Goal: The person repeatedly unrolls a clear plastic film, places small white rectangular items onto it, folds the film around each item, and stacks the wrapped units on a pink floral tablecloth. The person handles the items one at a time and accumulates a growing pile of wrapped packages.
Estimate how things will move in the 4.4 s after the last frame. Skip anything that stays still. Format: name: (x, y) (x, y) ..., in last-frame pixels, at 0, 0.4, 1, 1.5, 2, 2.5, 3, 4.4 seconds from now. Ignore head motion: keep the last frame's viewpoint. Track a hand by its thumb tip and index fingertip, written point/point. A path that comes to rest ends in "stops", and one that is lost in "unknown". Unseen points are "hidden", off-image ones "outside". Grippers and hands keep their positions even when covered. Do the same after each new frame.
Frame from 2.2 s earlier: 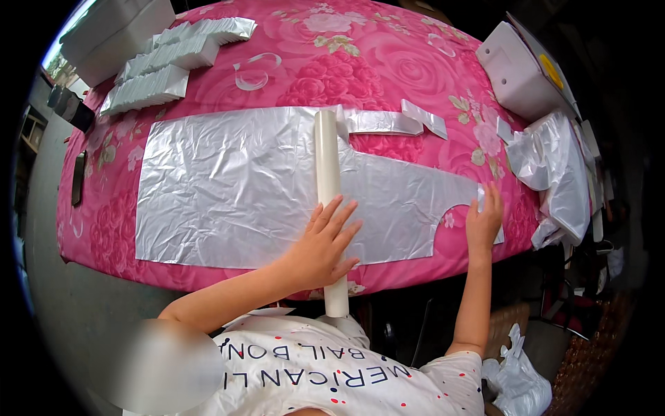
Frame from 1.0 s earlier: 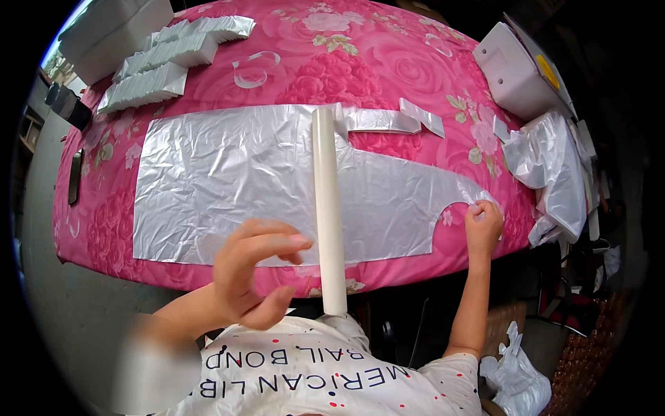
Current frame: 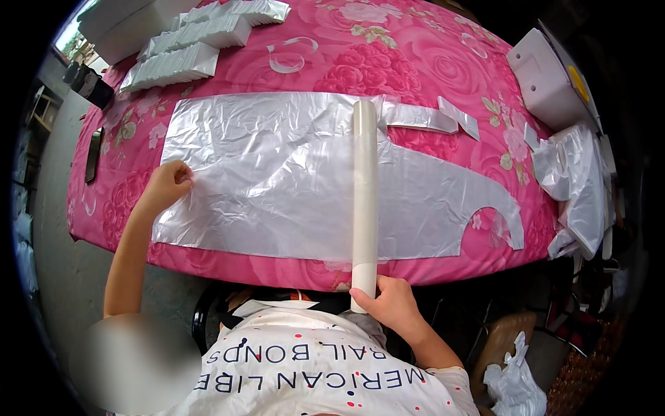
white rolling tube: (365, 205) (369, 206) (366, 200) (364, 200) (364, 200) (362, 204) (234, 195) (234, 217)
translucent white plastic apron: (286, 179) (282, 179) (289, 172) (283, 172) (272, 166) (267, 171) (232, 175) (249, 193)
left hand: (188, 182)/(189, 175) (339, 223)/(351, 188) (352, 228)/(352, 190) (350, 230)/(352, 193) (362, 234)/(356, 189) (335, 109)/(347, 117) (166, 159)/(189, 153) (224, 271)/(251, 268)
right hand: (352, 291)/(364, 288) (354, 294)/(368, 289) (373, 123)/(362, 135) (442, 65)/(429, 49) (209, 196)/(208, 164) (373, 220)/(370, 186) (204, 269)/(190, 244) (247, 147)/(258, 140)

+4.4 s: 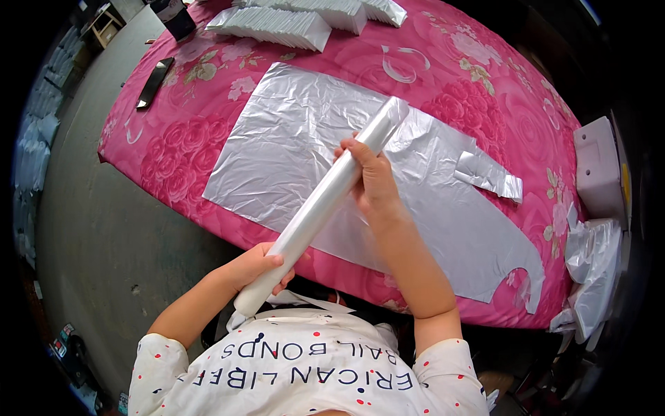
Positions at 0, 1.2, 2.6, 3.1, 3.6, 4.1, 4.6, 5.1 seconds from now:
white rolling tube: (318, 208) (280, 288) (371, 212) (403, 199) (394, 130) stops
translucent white plastic apron: (335, 187) (426, 178) (365, 179) (360, 198) (358, 196) (354, 202) (350, 228) (363, 171)
left hand: (284, 258)/(304, 259) (233, 324)/(246, 314) (354, 303)/(363, 251) (338, 293)/(362, 249) (329, 282)/(356, 264) (318, 279)/(339, 270) (332, 244)/(351, 212) (351, 226)/(351, 178)
right hand: (349, 141)/(354, 136) (483, 138)/(480, 145) (379, 229)/(375, 196) (414, 222)/(415, 186) (395, 142)/(389, 116) (370, 248)/(346, 227) (367, 233)/(357, 216) (368, 191)/(371, 202)

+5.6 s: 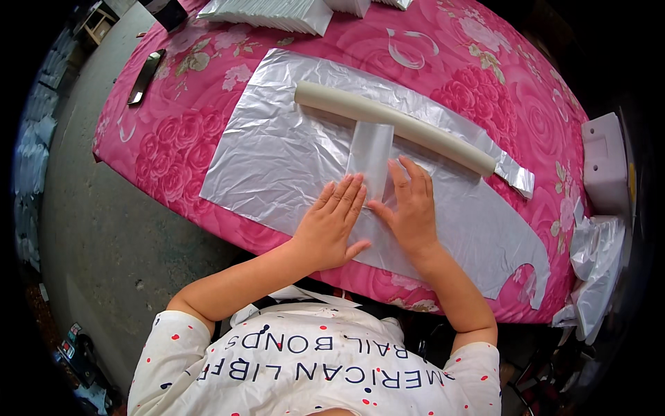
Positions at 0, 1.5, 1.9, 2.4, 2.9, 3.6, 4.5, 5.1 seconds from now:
white rolling tube: (397, 123) (397, 123) (397, 123) (397, 123) (397, 123) (397, 123) (392, 135) (409, 186)
translucent white plastic apron: (370, 163) (363, 176) (360, 172) (370, 173) (356, 173) hidden (433, 71) (433, 71)
translucent white plastic apron: (392, 182) (392, 182) (392, 182) (392, 182) (392, 182) (392, 182) (392, 182) (441, 188)
left hand: (366, 243)/(361, 188) (341, 187)/(334, 152) (345, 179)/(337, 140) (379, 217)/(366, 153) (365, 217)/(347, 157) (274, 281)/(278, 275) (311, 264)/(324, 248) (408, 275)/(425, 234)
right hand: (377, 200)/(390, 169) (376, 186)/(377, 196) (370, 177)/(377, 193) (372, 179)/(378, 197) (363, 188)/(368, 161) (275, 276)/(271, 255) (441, 185)/(454, 166) (489, 173)/(504, 166)

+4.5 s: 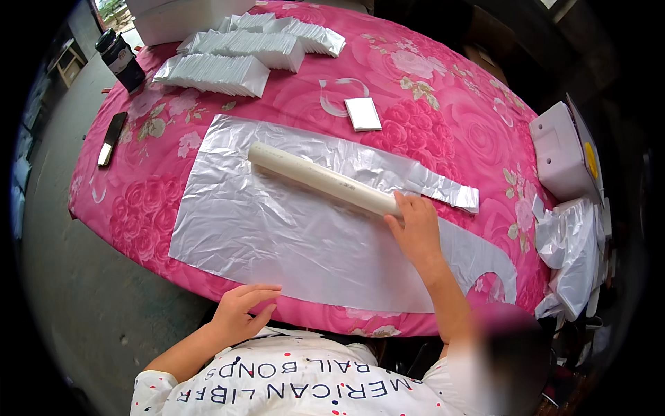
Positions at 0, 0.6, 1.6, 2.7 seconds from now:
white rolling tube: (330, 182) (345, 226) (389, 252) (414, 263)
left hand: (271, 308)/(279, 293) (364, 306)/(373, 267) (393, 331)/(403, 291) (304, 243)/(303, 245)
right hand: (383, 221)/(394, 200) (432, 199)/(448, 188) (500, 275)/(507, 269) (378, 332)/(394, 313)

